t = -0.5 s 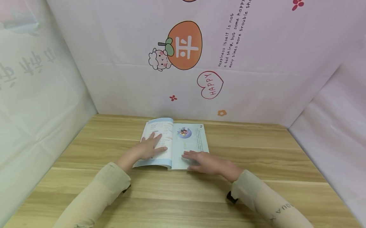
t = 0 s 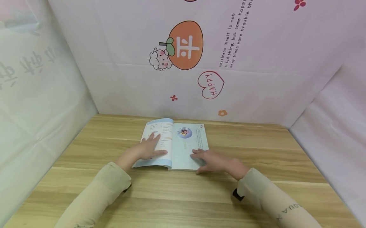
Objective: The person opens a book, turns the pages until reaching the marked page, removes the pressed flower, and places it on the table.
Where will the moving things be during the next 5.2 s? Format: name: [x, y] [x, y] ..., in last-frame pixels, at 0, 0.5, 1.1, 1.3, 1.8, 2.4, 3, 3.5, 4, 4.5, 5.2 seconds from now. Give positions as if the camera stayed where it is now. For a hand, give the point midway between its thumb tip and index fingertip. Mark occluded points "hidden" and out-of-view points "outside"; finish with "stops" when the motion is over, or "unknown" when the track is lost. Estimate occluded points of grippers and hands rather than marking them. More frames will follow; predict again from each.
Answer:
right hand: [197, 164] [201, 165] [203, 164] [204, 164] [210, 163] [209, 162] [210, 162] [210, 161] [209, 149] [201, 145] [187, 150]

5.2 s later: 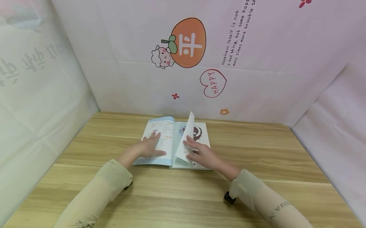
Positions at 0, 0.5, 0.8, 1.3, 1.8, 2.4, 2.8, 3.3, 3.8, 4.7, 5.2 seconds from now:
right hand: [189, 149] [184, 154] [181, 156] [176, 158] [171, 162] [175, 161] [187, 160] [199, 163] [206, 163] [212, 156] [206, 150]

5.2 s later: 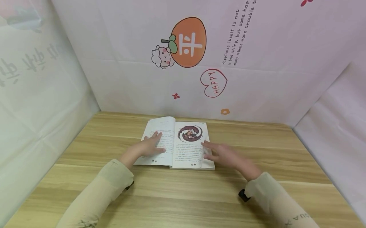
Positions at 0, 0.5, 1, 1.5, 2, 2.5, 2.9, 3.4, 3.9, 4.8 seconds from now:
right hand: [206, 150] [198, 152] [190, 154] [187, 153] [186, 156] [179, 157] [174, 158] [168, 162] [172, 159] [193, 160]

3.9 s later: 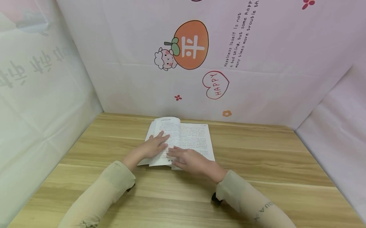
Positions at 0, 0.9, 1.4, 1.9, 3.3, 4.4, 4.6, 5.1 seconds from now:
right hand: [174, 159] [195, 161] [203, 164] [206, 165] [214, 163] [205, 152] [202, 151] [194, 149]

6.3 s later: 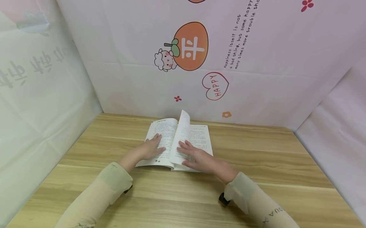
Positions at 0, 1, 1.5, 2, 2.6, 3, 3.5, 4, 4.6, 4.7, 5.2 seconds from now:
left hand: [167, 141] [166, 133] [169, 134] [173, 141] [175, 142] [174, 143] [177, 146] unknown
right hand: [184, 156] [179, 160] [174, 164] [172, 167] [168, 170] [177, 168] [194, 167] [203, 166] [208, 164] [209, 165] [212, 164]

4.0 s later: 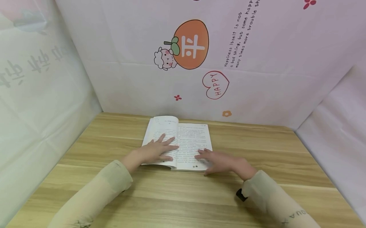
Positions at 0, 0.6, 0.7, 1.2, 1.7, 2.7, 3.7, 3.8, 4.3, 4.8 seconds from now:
right hand: [203, 166] [209, 164] [209, 164] [212, 164] [212, 161] [203, 140] [191, 149] [190, 150] [185, 154] [178, 157]

